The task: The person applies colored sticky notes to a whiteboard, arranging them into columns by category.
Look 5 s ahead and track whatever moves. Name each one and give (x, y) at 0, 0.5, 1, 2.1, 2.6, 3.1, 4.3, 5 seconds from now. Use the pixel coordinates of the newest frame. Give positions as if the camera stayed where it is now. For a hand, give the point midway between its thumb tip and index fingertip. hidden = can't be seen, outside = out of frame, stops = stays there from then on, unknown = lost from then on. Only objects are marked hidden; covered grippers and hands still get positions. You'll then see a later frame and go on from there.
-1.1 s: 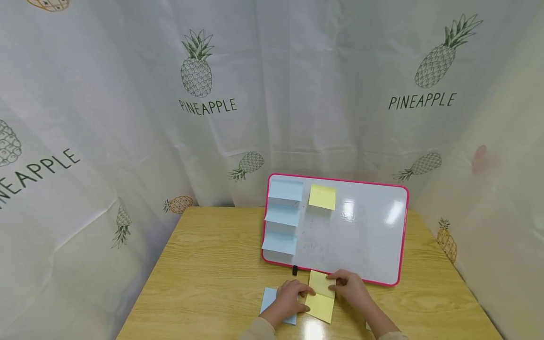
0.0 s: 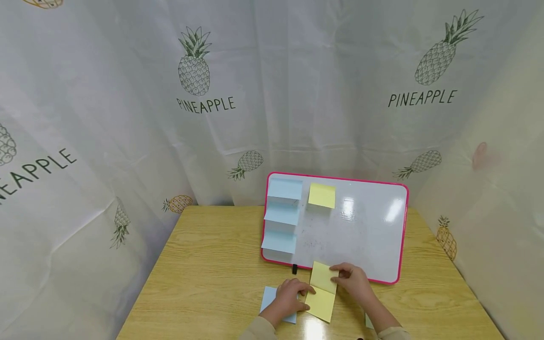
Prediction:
yellow square sticky note: (324, 277) (325, 276) (332, 264) (324, 234) (321, 220) stops
left hand: (316, 307) (316, 308) (315, 308) (318, 238) (315, 222) (313, 225) stops
right hand: (334, 279) (335, 277) (343, 268) (341, 242) (334, 233) (331, 232) (329, 233) (331, 227)

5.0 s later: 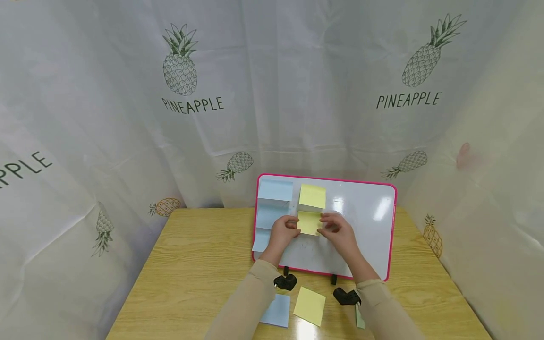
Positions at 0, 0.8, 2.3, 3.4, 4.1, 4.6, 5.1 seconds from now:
left hand: (302, 228) (302, 229) (292, 230) (298, 256) (301, 285) (303, 308) (303, 313)
right hand: (322, 228) (317, 226) (301, 221) (311, 259) (313, 293) (311, 313) (310, 320)

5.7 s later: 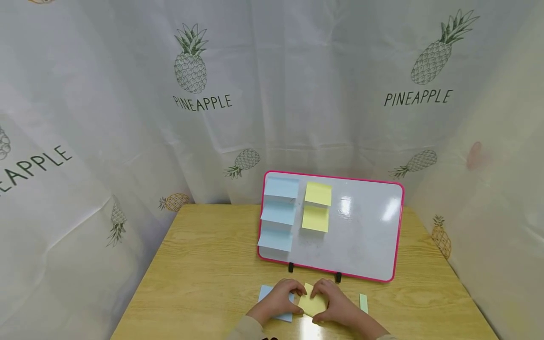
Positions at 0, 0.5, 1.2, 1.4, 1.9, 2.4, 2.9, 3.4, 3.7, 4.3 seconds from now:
yellow square sticky note: (313, 300) (315, 297) (315, 293) (315, 290) (317, 287) (318, 283) (319, 280) (321, 277) (321, 275) (330, 261)
right hand: (314, 315) (318, 308) (323, 299) (323, 298) (319, 294) (322, 287) (325, 282) (328, 278) (329, 275) (339, 262)

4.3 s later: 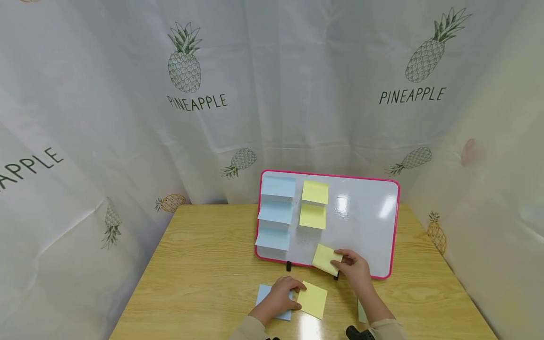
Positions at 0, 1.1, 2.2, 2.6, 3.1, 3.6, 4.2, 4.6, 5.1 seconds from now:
yellow square sticky note: (327, 260) (313, 247) (309, 247) stops
left hand: (307, 304) (306, 249) (302, 247) (301, 246) (301, 247) (303, 249) (302, 249) (301, 249) (298, 252)
right hand: (336, 261) (332, 251) (317, 256) (316, 256) (318, 253) (318, 252) (315, 252) (310, 250) (306, 249)

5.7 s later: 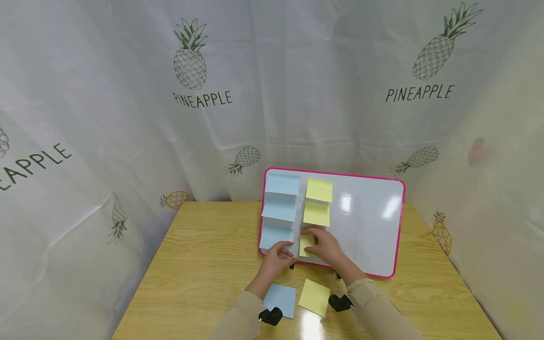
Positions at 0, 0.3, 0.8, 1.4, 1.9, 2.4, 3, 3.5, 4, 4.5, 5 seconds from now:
narrow pale green sticky note pad: (365, 305) (365, 305) (365, 305) (365, 305) (365, 305) (364, 305) (351, 304) (345, 303) stops
narrow pale green sticky note: hidden hidden hidden hidden hidden hidden hidden hidden (347, 300) (347, 295) (349, 287)
left hand: (297, 255) (297, 258) (308, 268) (333, 289) (342, 303) (341, 311) (341, 313) (341, 314) (344, 313) stops
right hand: (305, 245) (303, 248) (317, 260) (349, 289) (366, 307) (365, 312) (352, 314) (346, 313) (347, 307) (349, 299) (352, 292)

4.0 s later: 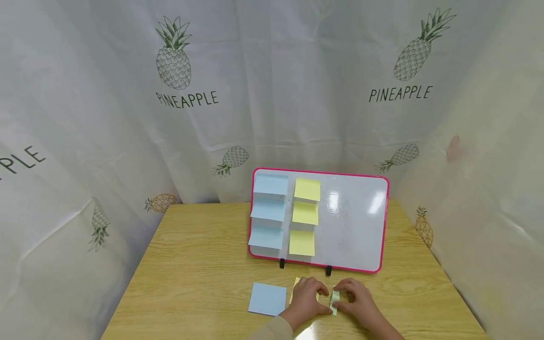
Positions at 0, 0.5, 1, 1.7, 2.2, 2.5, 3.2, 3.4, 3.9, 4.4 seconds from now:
narrow pale green sticky note: (336, 297) (336, 291) (338, 284) (339, 286) (341, 285) (341, 282) (342, 278) (342, 278) (342, 276) (345, 261)
right hand: (336, 303) (338, 295) (341, 288) (343, 291) (344, 287) (344, 284) (346, 278) (347, 277) (347, 275) (352, 261)

